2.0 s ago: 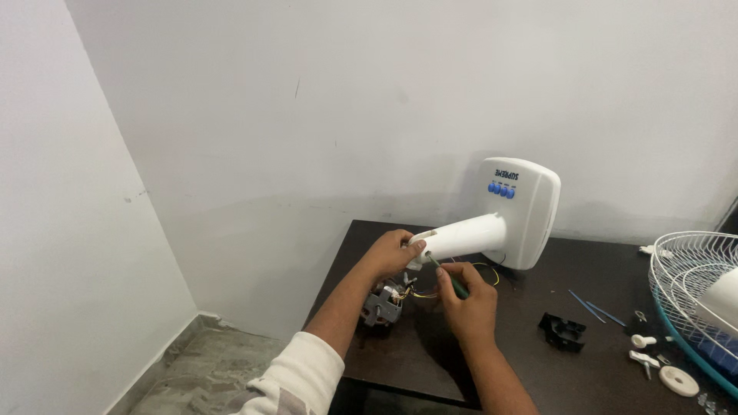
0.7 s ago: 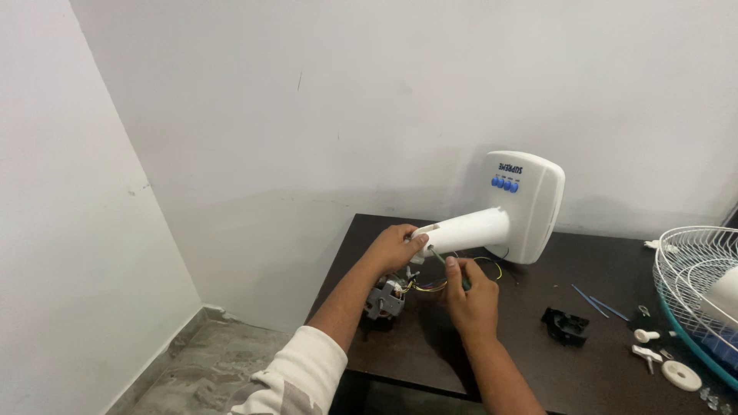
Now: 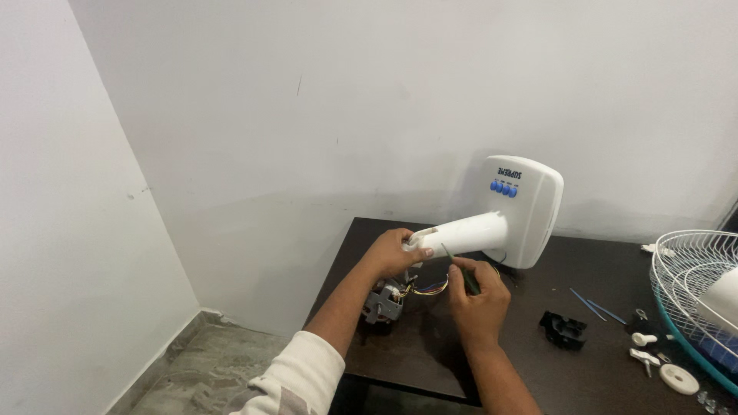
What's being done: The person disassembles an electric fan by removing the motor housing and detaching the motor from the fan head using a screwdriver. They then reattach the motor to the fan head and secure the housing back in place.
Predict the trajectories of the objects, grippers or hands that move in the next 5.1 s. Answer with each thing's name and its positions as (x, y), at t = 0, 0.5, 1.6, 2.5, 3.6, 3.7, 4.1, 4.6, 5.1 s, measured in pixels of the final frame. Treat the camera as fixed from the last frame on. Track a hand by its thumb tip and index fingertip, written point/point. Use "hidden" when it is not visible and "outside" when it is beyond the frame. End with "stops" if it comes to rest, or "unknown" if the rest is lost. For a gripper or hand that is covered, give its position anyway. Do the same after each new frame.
white fan stand with base: (498, 226) (493, 227) (474, 222) (486, 229) stops
green-handled screwdriver: (464, 272) (482, 269) hidden (479, 265) (470, 287) (468, 287) (460, 300) (450, 315) (468, 312)
grey fan motor with coloured wires: (384, 304) (382, 310) (362, 286) stops
left hand: (430, 253)/(416, 244) (422, 254)/(410, 239) (430, 287)/(433, 262) (433, 304)/(431, 265) stops
right hand: (453, 267)/(455, 260) (474, 263)/(474, 250) (470, 262)/(446, 270) (476, 270)/(488, 256) (465, 282)/(461, 283) (463, 282)/(459, 283) (450, 297)/(447, 287) (442, 319)/(437, 298) (458, 306)/(454, 291)

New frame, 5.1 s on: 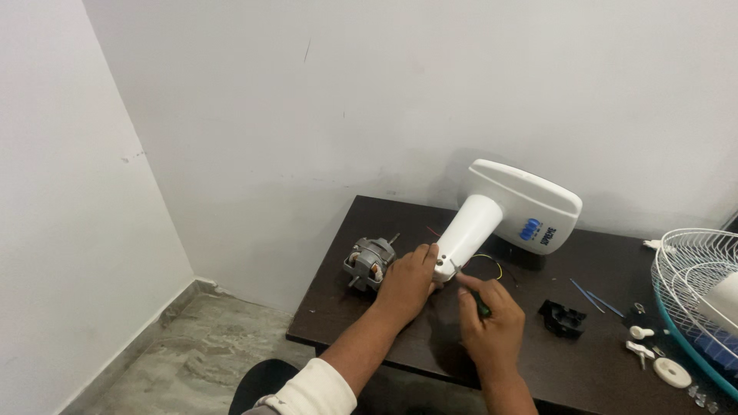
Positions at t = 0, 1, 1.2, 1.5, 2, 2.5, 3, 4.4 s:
green-handled screwdriver: (473, 295) (461, 240) (459, 240) (462, 239) (466, 240) (469, 239) (476, 274) (472, 280)
right hand: (463, 289)/(460, 274) (449, 270)/(444, 261) (452, 272)/(447, 262) (448, 266)/(447, 260) (448, 266)/(446, 255) (451, 256)/(453, 248) (466, 267)/(471, 267) (472, 276)/(468, 278)

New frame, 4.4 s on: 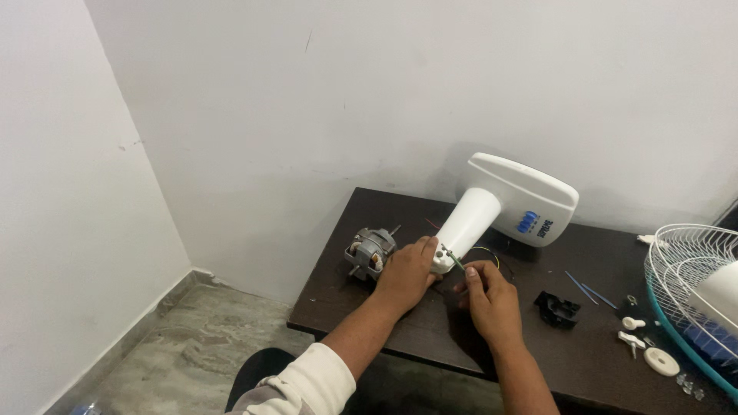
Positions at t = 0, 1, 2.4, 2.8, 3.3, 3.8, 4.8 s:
white fan stand with base: (487, 205) (486, 202) (482, 187) stops
green-handled screwdriver: (468, 273) (500, 275) (500, 262) (491, 265) (491, 265) (495, 287) (495, 287)
grey fan motor with coloured wires: (370, 252) (368, 250) (358, 240) (348, 232) stops
left hand: (438, 278)/(433, 238) (437, 270)/(438, 234) (434, 231)/(421, 203) (420, 205)/(411, 193) (418, 200)/(402, 190) stops
right hand: (469, 269)/(465, 271) (489, 265)/(493, 269) (467, 282)/(466, 275) (463, 285)/(462, 280) (460, 295)/(462, 292) (513, 361)/(514, 349) (636, 388)/(659, 366)

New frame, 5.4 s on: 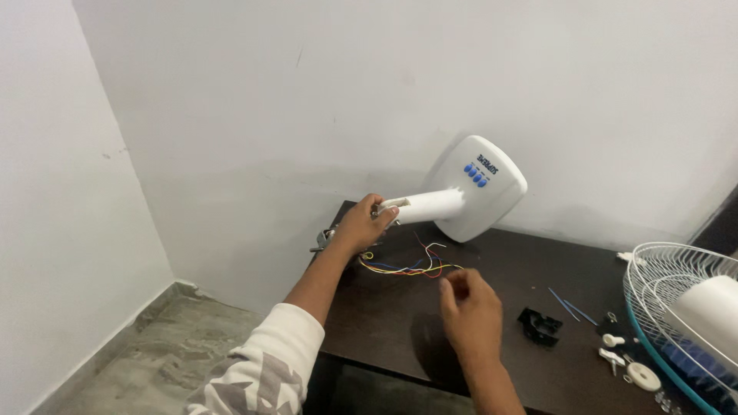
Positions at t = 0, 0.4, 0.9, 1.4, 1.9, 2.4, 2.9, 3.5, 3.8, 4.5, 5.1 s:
white fan stand with base: (455, 199) (453, 197) (478, 213) (483, 216) (479, 217) (485, 218) (488, 224) (484, 218) (479, 219) (500, 228) (504, 230)
grey fan motor with coloured wires: (329, 241) (326, 238) (334, 239) (334, 239) (333, 241) (333, 241) (333, 241) (333, 241) (333, 241) (336, 242) (340, 253)
silver bolt: (397, 222) (397, 222) (407, 238) (410, 241) (410, 240) (408, 251) (591, 371) (568, 342) stops
left hand: (392, 209)/(383, 205) (383, 208)/(384, 206) (398, 217)/(398, 216) (402, 221)/(401, 220) (398, 216)/(398, 217) (400, 219)/(399, 218) (404, 220)/(402, 220) (399, 218)/(399, 221) (398, 219)/(400, 223) (411, 227)/(405, 229) (417, 241)/(398, 243)
right hand: (446, 283)/(453, 282) (409, 245)/(411, 244) (409, 244)/(410, 244) (408, 243)/(409, 247) (409, 250)/(414, 257) (407, 258)/(414, 266) (578, 380)/(581, 393) (493, 281)/(513, 270) (436, 245)/(473, 221) (513, 252)/(577, 258) (525, 251)/(554, 264)

